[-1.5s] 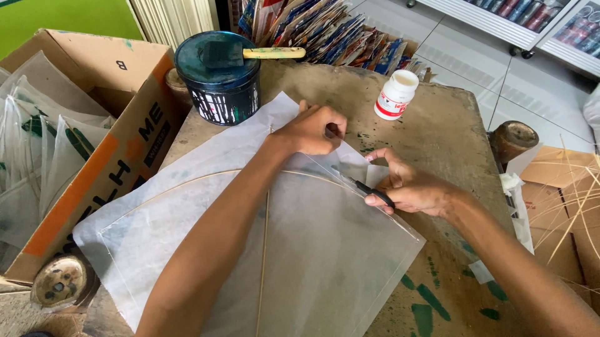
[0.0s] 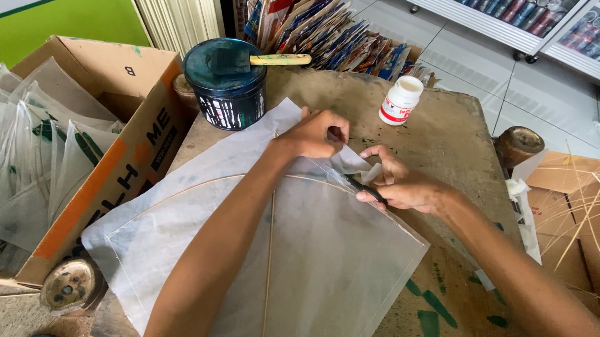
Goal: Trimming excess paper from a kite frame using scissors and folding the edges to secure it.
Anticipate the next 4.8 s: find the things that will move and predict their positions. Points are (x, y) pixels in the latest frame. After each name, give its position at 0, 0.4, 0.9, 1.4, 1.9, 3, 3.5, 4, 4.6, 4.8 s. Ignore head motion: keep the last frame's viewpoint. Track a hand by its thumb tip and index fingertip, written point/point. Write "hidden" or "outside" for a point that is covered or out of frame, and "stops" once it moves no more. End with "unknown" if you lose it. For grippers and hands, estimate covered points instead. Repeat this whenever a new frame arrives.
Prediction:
black-handled scissors: (358, 184) (355, 183) (354, 180) (350, 179) (348, 177) (340, 173) (337, 172) (337, 169) (335, 166) (333, 166)
left hand: (341, 145)/(348, 146) (339, 145)/(346, 146) (338, 144)/(345, 146) (338, 145)/(345, 145) (337, 144)/(345, 145) (337, 144)/(345, 145) (333, 142)/(342, 134) (303, 123)/(315, 120) (303, 125)/(312, 122) (304, 125)/(309, 123)
right hand: (356, 199)/(358, 158) (354, 195)/(356, 153) (352, 193)/(353, 153) (347, 192)/(349, 152) (345, 192)/(348, 150) (337, 188)/(342, 148) (333, 184)/(342, 146) (333, 182)/(343, 148) (331, 177)/(340, 146) (329, 178)/(337, 145)

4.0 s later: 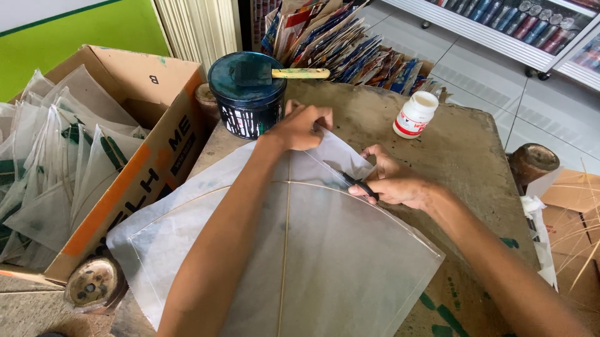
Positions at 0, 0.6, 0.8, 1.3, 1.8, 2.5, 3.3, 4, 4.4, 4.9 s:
black-handled scissors: (352, 180) (349, 177) (347, 177) (346, 176) (344, 175) (340, 171) (336, 167) (332, 165) (332, 165) (328, 159)
right hand: (348, 193)/(357, 160) (345, 188)/(354, 158) (344, 189)/(352, 156) (344, 189)/(352, 155) (343, 187)/(351, 153) (335, 181)/(344, 153) (329, 175)/(339, 149) (326, 173)/(338, 146) (326, 173)/(338, 147) (321, 168)/(335, 144)

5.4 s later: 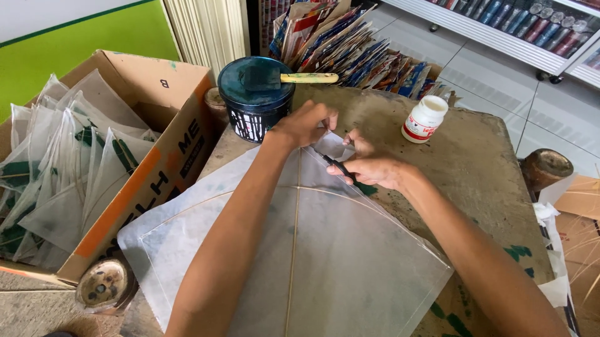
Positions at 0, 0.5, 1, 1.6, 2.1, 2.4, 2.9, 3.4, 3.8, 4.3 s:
black-handled scissors: (333, 163) (329, 159) (329, 159) (326, 154) (322, 151) (322, 152) (320, 149) (318, 148) (318, 151) (339, 165)
strip of trimmed white paper: hidden hidden hidden hidden hidden hidden (328, 137) (329, 136) (326, 136) (339, 143)
left hand: (326, 133)/(335, 131) (326, 133)/(334, 129) (326, 134)/(334, 131) (324, 133)/(331, 129) (324, 133)/(330, 131) (325, 131)/(331, 129) (325, 128)/(329, 124) (326, 129)/(331, 121) (326, 127)/(329, 125) (331, 119)/(338, 125)
right hand: (327, 170)/(341, 146) (323, 168)/(336, 142) (322, 167)/(335, 141) (319, 162)/(333, 138) (316, 158)/(326, 158) (312, 161)/(328, 137) (310, 157)/(327, 138) (305, 153)/(327, 131) (306, 158)/(327, 132) (335, 179)/(349, 142)

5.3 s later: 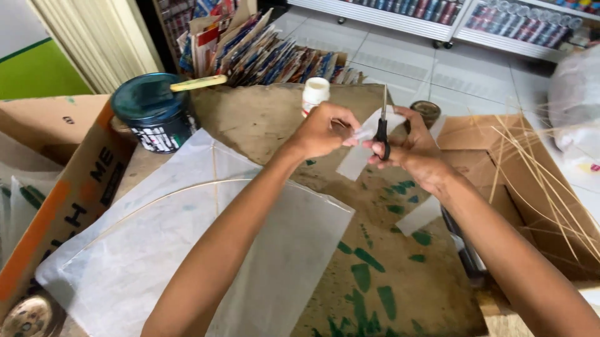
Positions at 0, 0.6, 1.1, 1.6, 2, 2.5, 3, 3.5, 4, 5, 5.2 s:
white paper kite with bamboo frame: (204, 257) (204, 257) (204, 257) (204, 257) (204, 257) (204, 257) (204, 257) (204, 257) (215, 269) (223, 265) (231, 262)
black-handled scissors: (382, 129) (447, 147) (458, 175) (475, 181) (468, 186) (479, 182) (484, 172) (347, 169) (336, 167) (359, 167) (366, 162)
strip of trimmed white paper: (366, 136) (420, 180) (445, 203) (452, 212) (447, 211) (454, 231) hidden hidden hidden hidden hidden
left hand: (354, 131)/(361, 131) (434, 169)/(433, 161) (439, 199)/(440, 202) (448, 216)/(426, 212) (440, 208)/(439, 205) (439, 217)/(428, 218) (432, 185)/(438, 184) (257, 194)/(249, 194) (250, 198)/(254, 190) (315, 213)/(330, 216) (331, 241)/(345, 246)
right hand: (372, 149)/(393, 110) (433, 157)/(465, 133) (448, 194)/(494, 170) (469, 196)/(503, 182) (463, 197)/(496, 184) (470, 194)/(507, 182) (474, 185)/(514, 171) (339, 186)/(363, 151) (330, 185)/(349, 152) (346, 183)/(368, 159) (353, 177)/(378, 155)

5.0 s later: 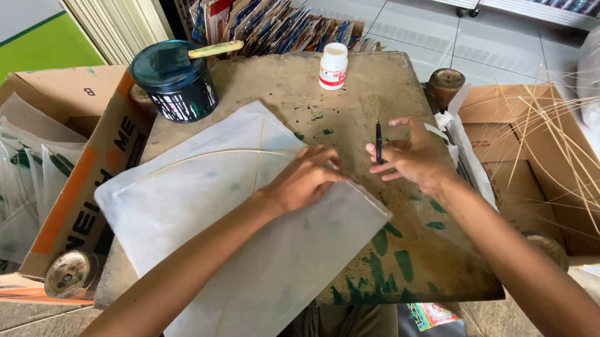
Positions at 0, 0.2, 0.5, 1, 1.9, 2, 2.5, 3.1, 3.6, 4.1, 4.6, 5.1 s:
white paper kite with bamboo frame: (244, 227) (252, 223) (250, 223) (231, 231) (224, 238) (217, 235) (219, 227) (218, 225) stops
black-handled scissors: (378, 133) (385, 128) (378, 124) (363, 131) (325, 118) (331, 121) (359, 132) (391, 175) (387, 201) (381, 196) stops
left hand: (332, 180)/(346, 183) (348, 206)/(362, 211) (333, 158)/(323, 147) (337, 195)/(323, 200) (309, 165)/(307, 164) (313, 176)/(311, 175) (328, 155)/(336, 152) (334, 166)/(335, 167) (347, 168)/(346, 172) (349, 166)/(348, 168) stops
right hand: (364, 149)/(387, 126) (371, 143)/(398, 122) (364, 140)/(390, 118) (356, 151)/(376, 122) (324, 138)/(334, 103) (328, 141)/(341, 106) (349, 150)/(365, 125) (386, 192)/(394, 160) (388, 215)/(389, 183) (383, 212)/(384, 178) (386, 216)/(383, 181) (381, 213)/(380, 180)

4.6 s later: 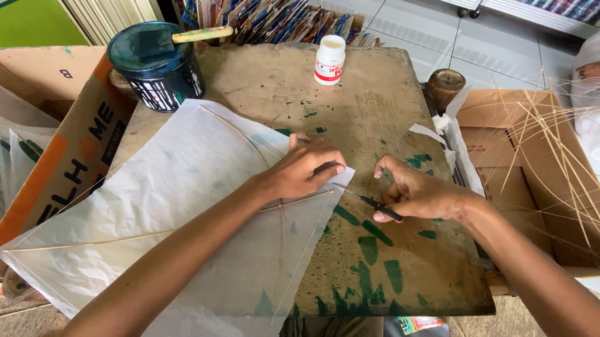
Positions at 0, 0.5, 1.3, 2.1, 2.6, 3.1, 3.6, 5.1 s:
black-handled scissors: (371, 202) (368, 202) (363, 201) (357, 198) (355, 197) (354, 195) (354, 194) (343, 187)
left hand: (340, 169)/(340, 169) (342, 169)/(342, 168) (341, 170)/(343, 169) (339, 169)/(345, 168) (331, 159)/(336, 164) (303, 152)/(309, 154) (304, 151)/(312, 150) (304, 151)/(312, 150)
right hand: (376, 222)/(375, 184) (370, 219)/(372, 183) (366, 218)/(368, 184) (357, 214)/(362, 179) (356, 217)/(362, 179) (355, 215)/(361, 181) (355, 212)/(360, 178) (342, 205)/(349, 170)

